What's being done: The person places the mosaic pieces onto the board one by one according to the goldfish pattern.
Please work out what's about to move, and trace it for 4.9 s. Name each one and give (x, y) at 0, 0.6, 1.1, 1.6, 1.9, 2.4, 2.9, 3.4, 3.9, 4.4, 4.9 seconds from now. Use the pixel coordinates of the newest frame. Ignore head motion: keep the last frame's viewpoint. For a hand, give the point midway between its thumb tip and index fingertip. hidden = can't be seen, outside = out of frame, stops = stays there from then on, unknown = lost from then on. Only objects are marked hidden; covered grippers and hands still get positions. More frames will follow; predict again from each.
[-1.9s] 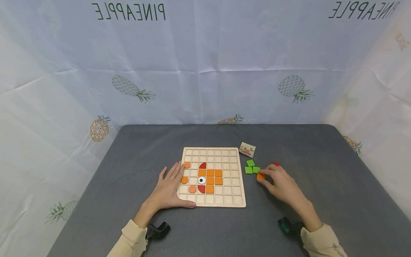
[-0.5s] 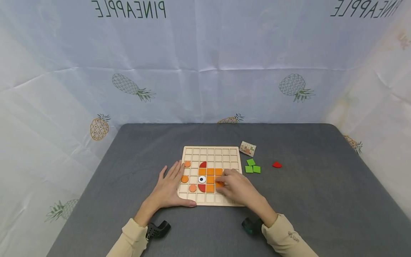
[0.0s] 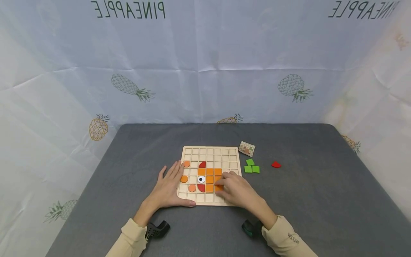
right hand: (215, 193) (215, 192) (215, 191) (213, 190) (214, 190) (215, 192) (215, 192) (226, 186) (251, 174) (273, 164) (276, 167)

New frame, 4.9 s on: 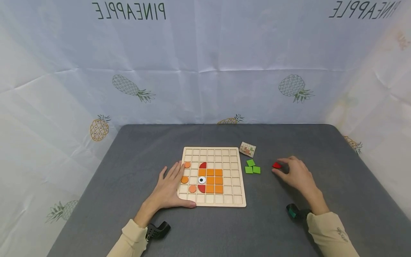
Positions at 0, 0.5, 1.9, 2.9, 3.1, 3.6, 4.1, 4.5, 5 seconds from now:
red quarter-circle tile: (277, 166) (274, 167) (271, 169) (255, 171) (251, 174) (237, 181) (230, 188) stops
right hand: (277, 168) (275, 171) (271, 173) (255, 174) (251, 176) (237, 185) (229, 193) stops

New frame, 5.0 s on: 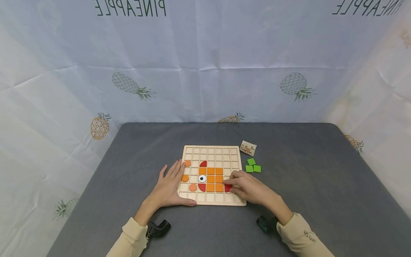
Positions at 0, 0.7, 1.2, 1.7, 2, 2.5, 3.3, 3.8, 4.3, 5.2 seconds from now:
green square tile: (249, 168) (249, 168) (249, 168) (249, 168) (249, 168) (249, 169) (249, 171) (249, 172) (250, 170) (237, 166)
right hand: (227, 191) (226, 191) (233, 182) (251, 170) (253, 171) (252, 171) (251, 174) (250, 174) (252, 172) (238, 169)

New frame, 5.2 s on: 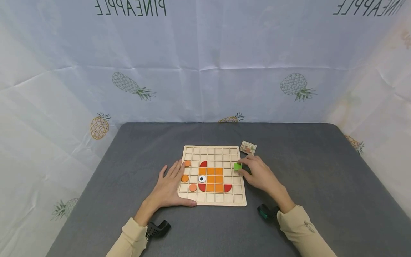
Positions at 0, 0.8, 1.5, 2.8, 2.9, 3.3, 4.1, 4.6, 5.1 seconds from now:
green square tile: (238, 166) (227, 164) stops
green square tile: (257, 170) (257, 170) (257, 170) (257, 170) (257, 170) (257, 173) (255, 172) (253, 167) (247, 165)
right hand: (239, 169) (228, 168) (227, 166) (254, 169) (255, 171) (257, 176) (254, 175) (252, 170) (245, 167)

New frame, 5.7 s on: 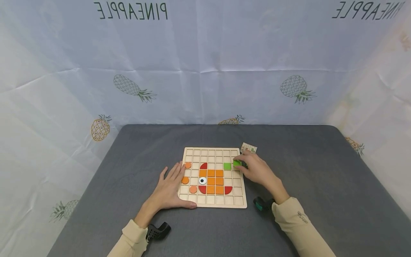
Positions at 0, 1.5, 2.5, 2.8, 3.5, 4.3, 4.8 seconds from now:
green square tile: (237, 163) (227, 159) stops
green square tile: (250, 164) (250, 164) (250, 164) (250, 164) (250, 164) (237, 165) (235, 166)
right hand: (235, 166) (224, 160) (240, 161) (246, 164) (248, 166) (235, 168) (233, 168)

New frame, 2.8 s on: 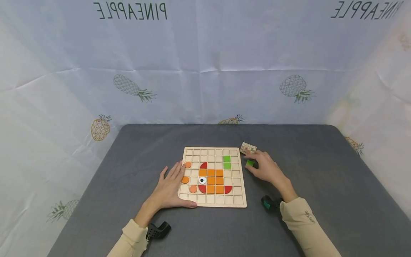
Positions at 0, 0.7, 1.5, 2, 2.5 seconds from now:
green square tile: (250, 163) (250, 163) (236, 165) (235, 166) hidden
right hand: (246, 164) (248, 165) (235, 168) (232, 168) unknown

